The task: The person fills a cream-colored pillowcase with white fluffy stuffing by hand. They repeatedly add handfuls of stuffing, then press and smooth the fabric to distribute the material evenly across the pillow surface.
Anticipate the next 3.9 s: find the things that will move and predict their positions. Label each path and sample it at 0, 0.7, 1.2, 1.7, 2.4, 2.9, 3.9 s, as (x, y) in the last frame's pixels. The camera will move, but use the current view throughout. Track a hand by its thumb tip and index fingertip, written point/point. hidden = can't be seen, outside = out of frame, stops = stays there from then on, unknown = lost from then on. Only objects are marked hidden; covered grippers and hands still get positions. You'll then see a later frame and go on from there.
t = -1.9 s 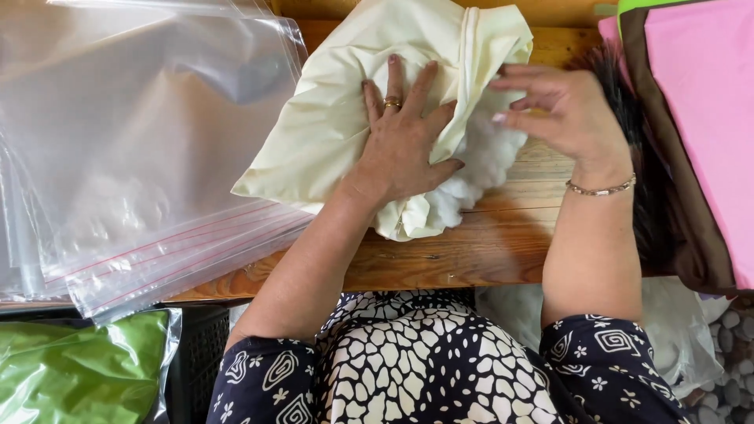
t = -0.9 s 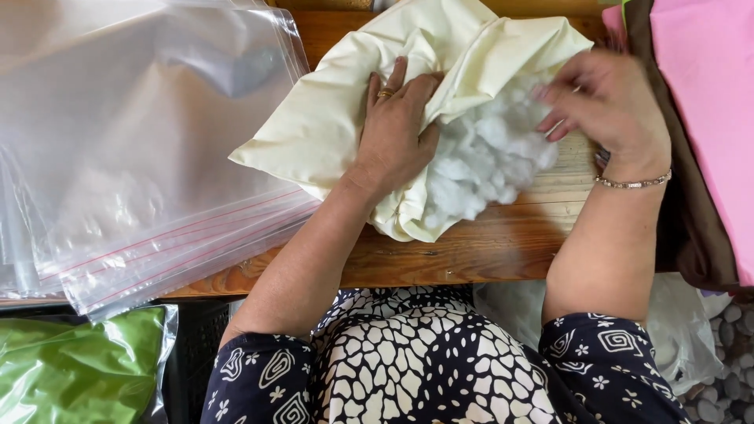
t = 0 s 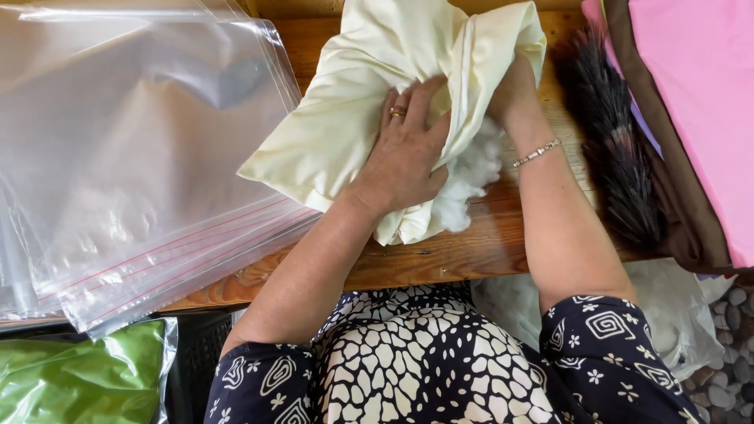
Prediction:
cream-colored pillowcase: (395, 112) (392, 106) (387, 102) (396, 110) (410, 96) (406, 102) (403, 106)
clump of white fluffy stuffing: (471, 171) (470, 167) (467, 182) (467, 182) (467, 182) (423, 164) (430, 200)
left hand: (441, 171)/(451, 120) (436, 170)/(446, 114) (467, 164)/(450, 120) (435, 163)/(454, 145) (439, 109)/(413, 58) (380, 70)/(402, 53) (442, 117)/(434, 85)
right hand: (471, 47)/(485, 29) (462, 83)/(465, 63) (475, 95)/(465, 76) (515, 114)/(505, 64) (606, 43)/(623, 10) (418, 184)/(426, 142) (458, 131)/(457, 135)

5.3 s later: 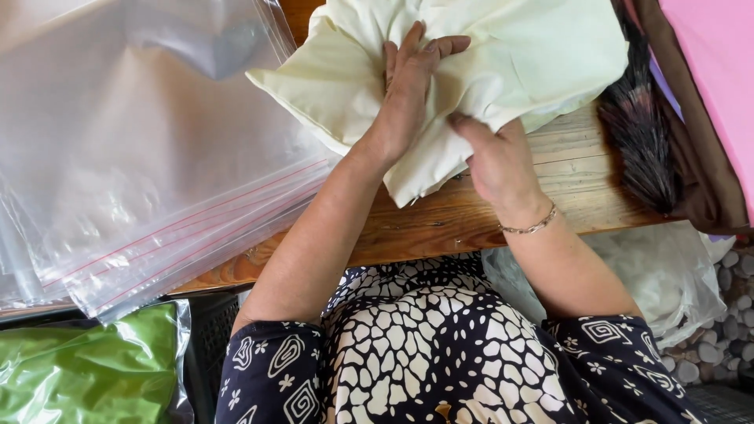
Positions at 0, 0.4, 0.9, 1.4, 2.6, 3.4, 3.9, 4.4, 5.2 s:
cream-colored pillowcase: (442, 77) (445, 76) (438, 89) (444, 103) (443, 137) (412, 130) (407, 128) (410, 129) (439, 128)
handful of white fluffy stuffing: hidden hidden hidden hidden (586, 263) (536, 257) (640, 263) (583, 245) (596, 252)
left hand: (428, 48)/(464, 37) (466, 80)/(449, 31) (436, 83)/(403, 29) (510, 149)/(488, 94) (553, 195)/(533, 175) (520, 189)/(501, 154) (505, 169)/(512, 117) (491, 135)/(485, 146) (506, 111)/(493, 123)
right hand: (451, 118)/(450, 81) (510, 121)/(532, 165) (471, 241)/(488, 240) (530, 180)/(540, 140) (616, 281)/(608, 279) (549, 252)/(549, 245) (633, 274)/(638, 259) (572, 253)/(576, 253) (591, 266)/(606, 270)

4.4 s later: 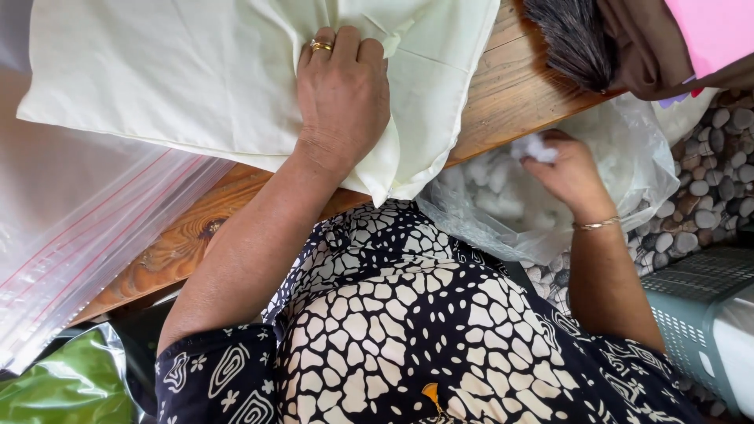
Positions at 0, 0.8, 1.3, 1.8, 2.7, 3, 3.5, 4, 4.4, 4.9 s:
cream-colored pillowcase: (265, 71) (258, 61) (247, 60) (250, 62) (251, 68) (252, 70) (253, 75) (251, 71) (245, 74) (225, 46)
handful of white fluffy stuffing: (533, 151) (542, 155) (501, 170) (551, 167) (479, 185) (484, 187) (510, 179) (542, 184) (503, 125) (394, 81)
left hand: (367, 52)/(364, 68) (334, 14)/(325, 36) (345, 32)/(335, 47) (351, 35)/(339, 50) (355, 36)/(343, 52) (356, 40)/(344, 56) (355, 43)/(343, 58) (353, 43)/(341, 58) (332, 39)/(318, 56) (323, 43)/(311, 60)
right hand: (523, 162)/(526, 162) (538, 173)/(556, 172) (501, 179)/(508, 185) (568, 165)/(576, 159) (484, 201)/(496, 198) (487, 194)/(476, 188) (511, 182)/(501, 174) (530, 180)/(509, 170) (507, 87)/(470, 111) (380, 109)/(385, 58)

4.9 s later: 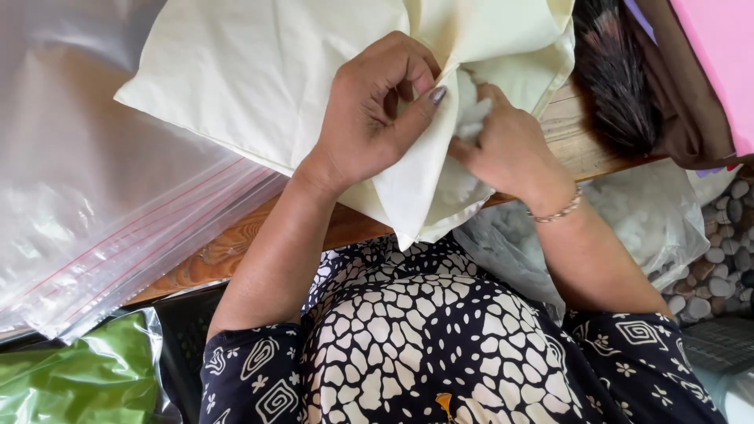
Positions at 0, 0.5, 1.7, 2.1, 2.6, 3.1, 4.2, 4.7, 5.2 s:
cream-colored pillowcase: (353, 82) (365, 85) (334, 61) (335, 63) (329, 60) (339, 59) (363, 54) (387, 61) (406, 110)
left hand: (436, 91)/(424, 104) (466, 114)/(467, 87) (442, 84)/(419, 9) (432, 64)/(416, 11) (447, 104)/(418, 93) (426, 155)/(413, 161) (408, 118)/(398, 107) (335, 70)/(325, 82) (367, 60)/(359, 0)
right hand: (447, 147)/(458, 103) (438, 142)/(419, 128) (480, 23)/(490, 18) (374, 212)/(381, 197) (411, 154)/(409, 163) (442, 157)/(441, 160) (530, 64)/(583, 12) (454, 116)/(456, 115) (462, 73)/(463, 19)

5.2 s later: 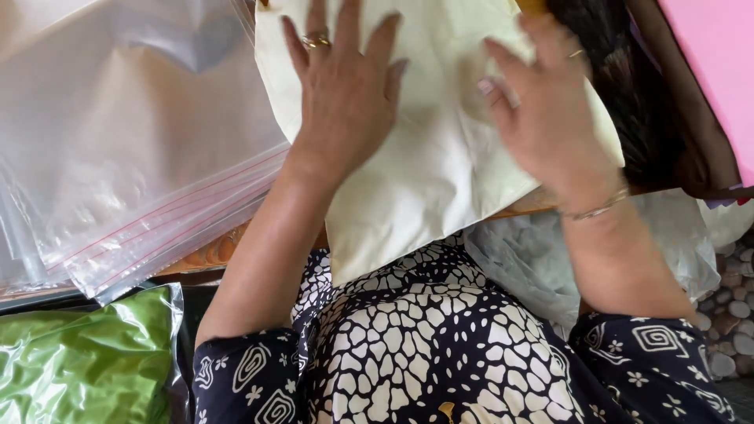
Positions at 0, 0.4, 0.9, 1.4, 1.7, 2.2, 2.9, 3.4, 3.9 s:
cream-colored pillowcase: (430, 118) (461, 87) (457, 93) (434, 91) (424, 78) (429, 102) (437, 107) (429, 107) (453, 114)
left hand: (400, 72)/(398, 21) (434, 94)/(414, 61) (414, 104)/(402, 90) (414, 81)/(385, 22) (417, 104)/(399, 50) (425, 115)/(400, 103) (426, 129)/(403, 143) (421, 101)/(396, 39) (439, 119)/(424, 78)
right hand: (482, 89)/(486, 43) (447, 98)/(478, 41) (511, 88)/(520, 60) (525, 49)/outside (397, 124)/(402, 69) (400, 87)/(404, 60) (468, 29)/(464, 8) (433, 178)/(444, 98) (466, 115)/(498, 56)

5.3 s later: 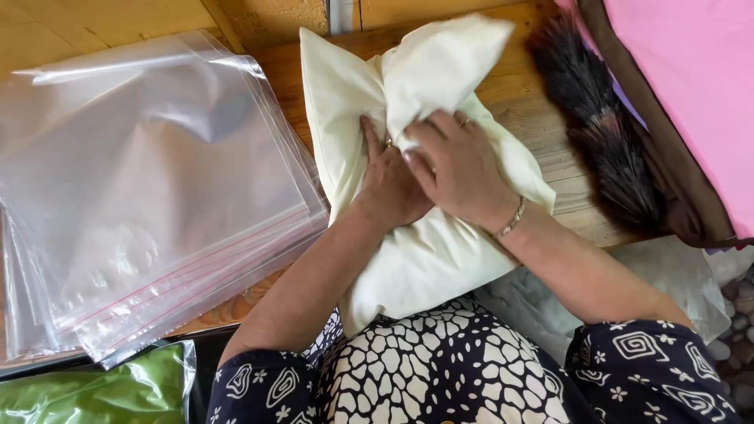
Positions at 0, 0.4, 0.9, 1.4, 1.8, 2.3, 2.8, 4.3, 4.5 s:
cream-colored pillowcase: (418, 177) (428, 167) (422, 163) (417, 167) (407, 183) (408, 196) (420, 161) (426, 216) (436, 182)
left hand: (446, 177)/(446, 129) (443, 178)/(429, 143) (400, 122)/(364, 76) (402, 138)/(394, 115) (392, 136)/(351, 67) (400, 137)/(375, 109) (379, 108)/(335, 105) (413, 153)/(400, 108) (421, 147)/(416, 101)
right hand: (408, 152)/(417, 142) (434, 104)/(459, 63) (453, 86)/(482, 22) (418, 84)/(430, 54) (378, 148)/(403, 146) (369, 160)/(386, 147) (503, 135)/(538, 83) (388, 168)/(411, 155) (460, 97)/(488, 77)

